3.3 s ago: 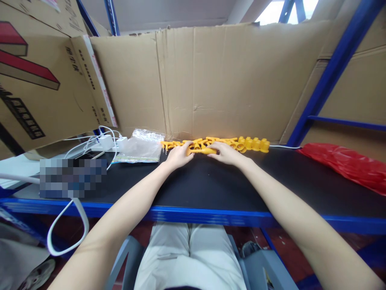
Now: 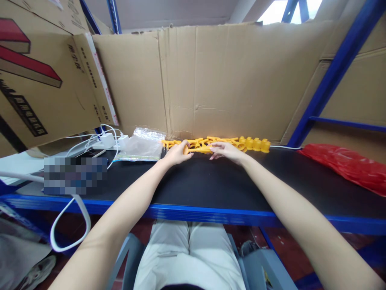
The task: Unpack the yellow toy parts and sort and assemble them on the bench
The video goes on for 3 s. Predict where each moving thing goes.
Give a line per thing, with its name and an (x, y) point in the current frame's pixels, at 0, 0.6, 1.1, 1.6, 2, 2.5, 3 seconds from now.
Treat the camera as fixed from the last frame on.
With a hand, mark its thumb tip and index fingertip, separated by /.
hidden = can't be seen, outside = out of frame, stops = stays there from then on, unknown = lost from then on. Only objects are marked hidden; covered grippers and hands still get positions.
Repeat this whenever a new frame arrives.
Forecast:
yellow toy tool handle: (207, 149) (207, 149) (215, 139) (222, 137) (216, 135) (208, 138) (208, 141)
yellow toy tool head with shaft: (191, 150) (191, 151) (198, 143) (210, 131) (203, 129) (197, 140) (196, 141)
left hand: (193, 155)/(189, 148) (193, 155)/(190, 148) (195, 151)/(192, 138) (191, 154)/(192, 155) (191, 155)/(192, 157) (189, 153)/(189, 156) (188, 157)/(189, 154)
right hand: (209, 149)/(206, 146) (208, 147)/(208, 151) (219, 133)/(220, 138) (218, 140)/(223, 137) (209, 139)/(211, 134) (207, 146)/(205, 140) (204, 148)/(202, 141)

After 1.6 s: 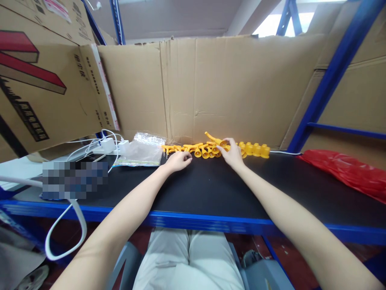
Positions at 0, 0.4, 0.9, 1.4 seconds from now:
yellow toy tool handle: (221, 143) (215, 140) (208, 143) (207, 146)
yellow toy tool head with shaft: (210, 136) (203, 134) (196, 145) (195, 146)
right hand: (218, 145)/(223, 142) (209, 144)/(210, 139) (206, 151)/(205, 145) (204, 153)/(201, 146)

